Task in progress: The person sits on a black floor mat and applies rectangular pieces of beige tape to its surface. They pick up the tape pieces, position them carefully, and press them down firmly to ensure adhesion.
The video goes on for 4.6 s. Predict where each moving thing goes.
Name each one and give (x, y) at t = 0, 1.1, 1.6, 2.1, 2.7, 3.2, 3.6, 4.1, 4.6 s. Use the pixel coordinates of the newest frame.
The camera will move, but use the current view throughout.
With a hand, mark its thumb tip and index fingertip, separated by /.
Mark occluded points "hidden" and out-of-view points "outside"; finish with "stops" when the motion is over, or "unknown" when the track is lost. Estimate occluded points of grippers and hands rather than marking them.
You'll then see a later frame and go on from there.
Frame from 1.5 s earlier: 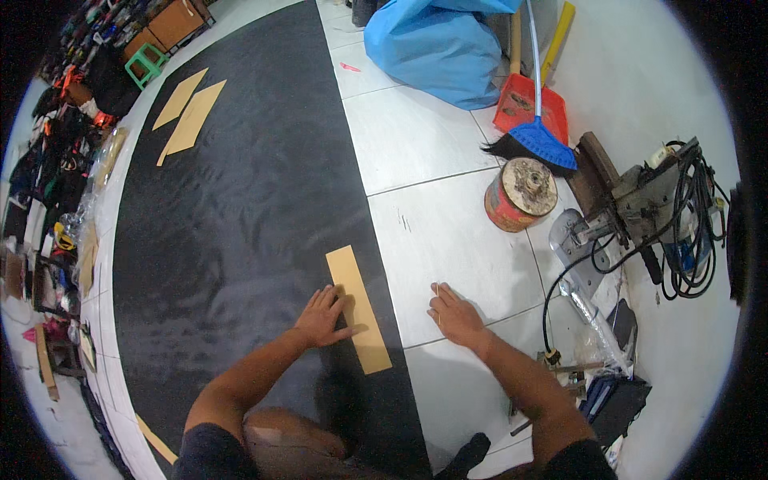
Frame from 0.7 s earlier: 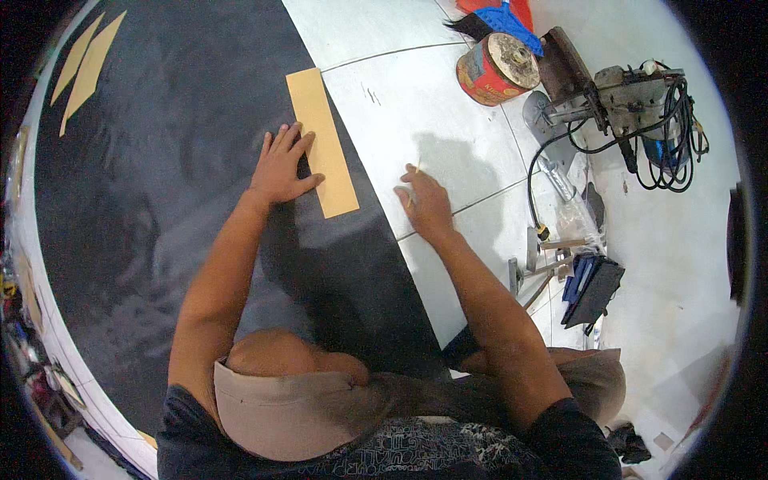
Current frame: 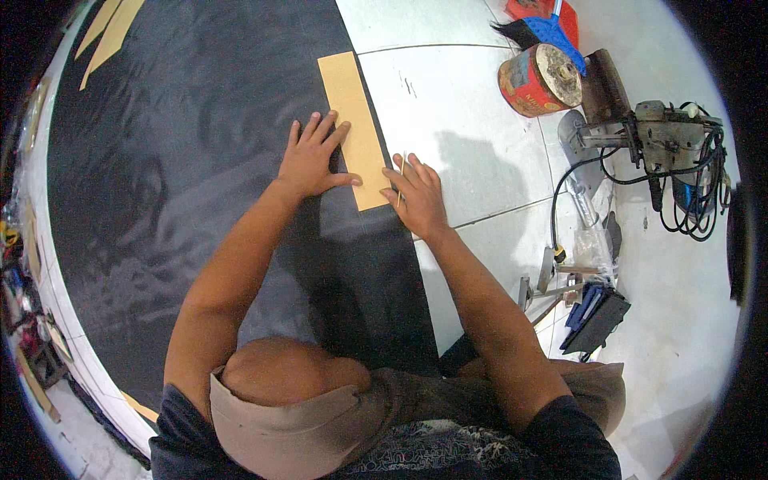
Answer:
thin yellow marking pen: (401, 180) (402, 181) (403, 182) (403, 181) (401, 181) (400, 179) (402, 179) (451, 135) (343, 61)
left hand: (358, 184)/(345, 122) (343, 134)/(330, 87) (341, 138)/(326, 85) (337, 136)/(326, 84) (336, 135)/(334, 81) (336, 133)/(338, 83) (343, 136)/(345, 82) (350, 141)/(346, 88) (349, 147)/(342, 85)
right hand: (385, 191)/(387, 170) (386, 195)/(389, 173) (388, 195)/(390, 174) (388, 195)/(389, 174) (384, 193)/(387, 173) (383, 194)/(386, 173) (384, 195)/(387, 174) (436, 125)/(431, 114) (344, 59)/(345, 59)

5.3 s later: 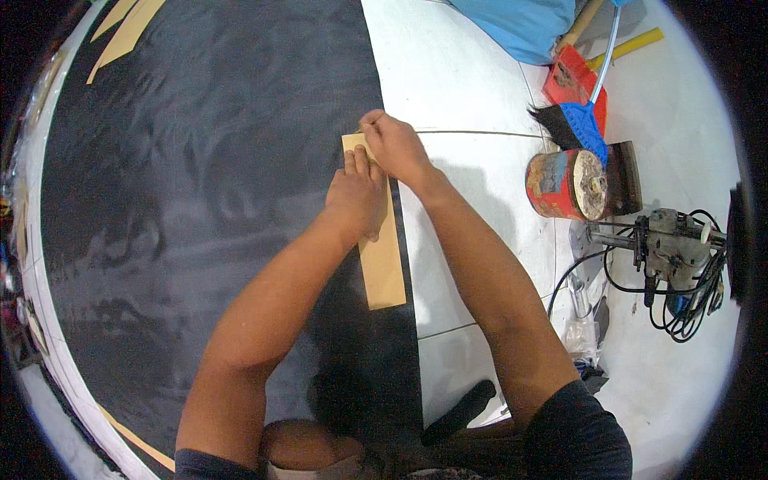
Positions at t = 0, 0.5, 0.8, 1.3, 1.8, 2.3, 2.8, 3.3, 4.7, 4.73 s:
thin yellow marking pen: (366, 124) (394, 124) (393, 124) (393, 195) (392, 228) (391, 260) (389, 290) (384, 291) (407, 299) (408, 298)
left hand: (367, 234)/(370, 159) (368, 235)/(371, 155) (369, 234)/(372, 155) (366, 235)/(371, 154) (363, 234)/(367, 153) (361, 231)/(368, 151) (361, 231)/(369, 150) (370, 260)/(380, 233) (385, 283)/(389, 248) (385, 283)/(389, 248)
right hand: (369, 123)/(371, 121) (388, 121)/(389, 121) (390, 122)/(392, 122) (397, 198)/(393, 189) (398, 233)/(397, 223) (404, 282)/(399, 272) (389, 299)/(384, 285) (388, 299)/(381, 285) (411, 301)/(409, 291) (411, 304)/(410, 295)

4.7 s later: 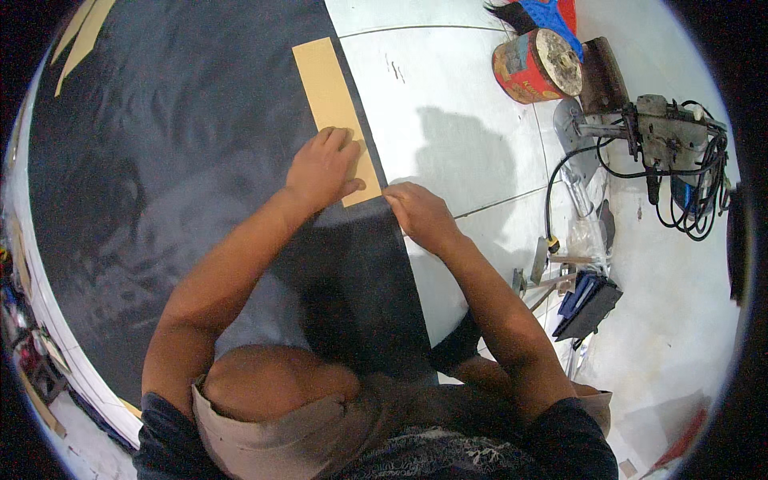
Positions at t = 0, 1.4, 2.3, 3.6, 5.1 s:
beige rectangular cardboard strip: (337, 119) (337, 121) (300, 48) (314, 17) (298, 7)
thin yellow marking pen: (385, 196) (367, 202) (468, 173) (342, 23) (334, 30)
left hand: (359, 184)/(356, 146) (351, 194)/(355, 146) (237, 94)/(219, 79) (272, 128)/(238, 90) (296, 57)/(286, 16)
right hand: (388, 199)/(388, 194) (377, 201)/(374, 196) (451, 177)/(453, 166) (329, 39)/(324, 25) (318, 42)/(314, 27)

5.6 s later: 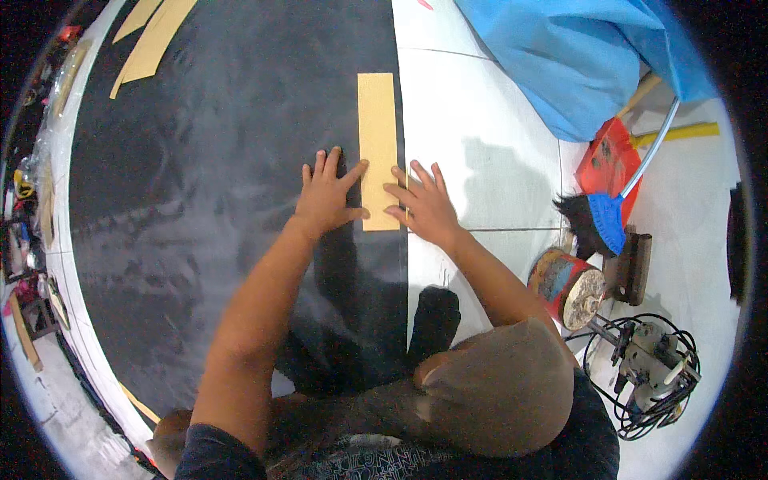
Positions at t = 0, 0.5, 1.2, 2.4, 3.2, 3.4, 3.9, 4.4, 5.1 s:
beige rectangular cardboard strip: (379, 150) (379, 151) (378, 150) (380, 151) (384, 161) (385, 165) (385, 162) (387, 158) (381, 154)
thin yellow marking pen: (407, 197) (409, 194) (412, 197) (407, 203) (398, 70) (370, 71) (366, 76) (396, 73) hidden
left hand: (364, 216)/(364, 161) (365, 217)/(363, 160) (362, 216)/(361, 159) (378, 168)/(375, 126) (380, 149)/(379, 108) (375, 140)/(381, 105) (378, 141)/(381, 102) (377, 153)/(381, 99) (375, 171)/(379, 98)
right hand: (389, 211)/(389, 187) (390, 211)/(388, 186) (393, 211)/(394, 189) (393, 215)/(393, 193) (396, 71)/(391, 68) (367, 70)/(365, 71) (371, 75)/(369, 74) (396, 73)/(395, 74) (397, 132)/(394, 122)

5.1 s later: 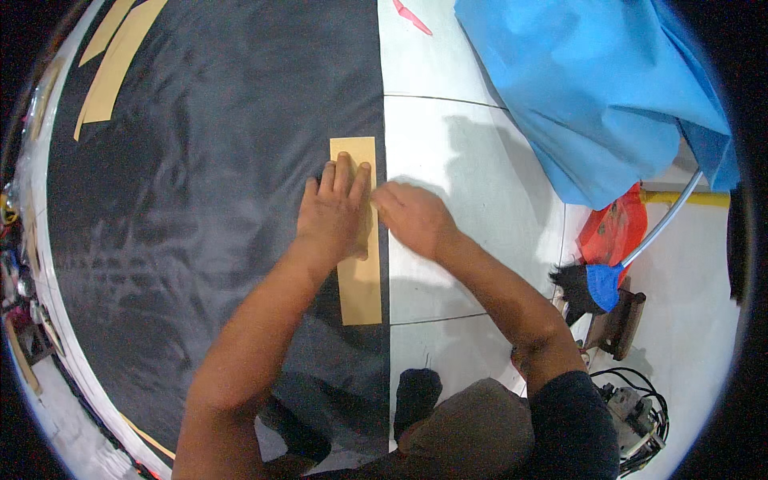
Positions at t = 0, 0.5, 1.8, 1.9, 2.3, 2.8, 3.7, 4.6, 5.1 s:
beige rectangular cardboard strip: (364, 233) (363, 229) (356, 223) (358, 224) (356, 222) (355, 224) (344, 110) (356, 112) (373, 54)
thin yellow marking pen: hidden hidden (387, 314) (388, 314) (387, 314) (403, 290) (430, 247) (454, 135) (379, 81)
left hand: (357, 252)/(362, 164) (360, 250)/(364, 160) (356, 244)/(355, 226) (362, 257)/(358, 228) (357, 291)/(362, 223) (355, 293)/(362, 223) (351, 157)/(342, 81) (313, 132)/(316, 88) (324, 88)/(324, 50)
right hand: (383, 209)/(379, 196) (384, 255)/(385, 249) (389, 318)/(390, 310) (390, 317)/(391, 310) (387, 320)/(389, 311) (384, 306)/(379, 297) (420, 253)/(424, 240) (447, 169)/(442, 152) (362, 105)/(361, 77)

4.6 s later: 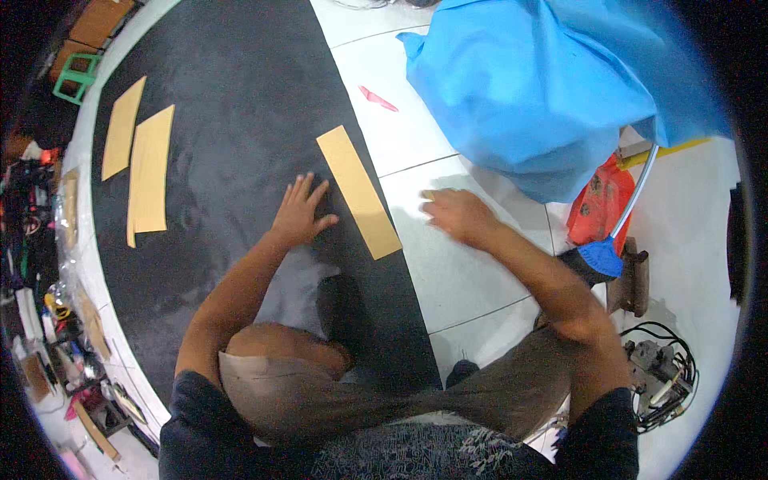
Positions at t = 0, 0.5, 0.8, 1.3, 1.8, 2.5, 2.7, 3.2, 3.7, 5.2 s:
beige rectangular cardboard strip: (359, 192) (356, 142) (346, 155) stops
thin yellow marking pen: (430, 196) (367, 163) (361, 176) (392, 193) (393, 196) (396, 198) stops
left hand: (334, 217)/(324, 182) (330, 179)/(319, 148) (332, 180)/(316, 146) (345, 194)/(330, 146) (344, 194)/(330, 147) (339, 164)/(324, 126) stops
right hand: (431, 223)/(425, 210) (362, 186)/(353, 164) (352, 204)/(346, 180) (377, 207)/(376, 187) (376, 208)/(376, 189) (379, 211)/(378, 193) stops

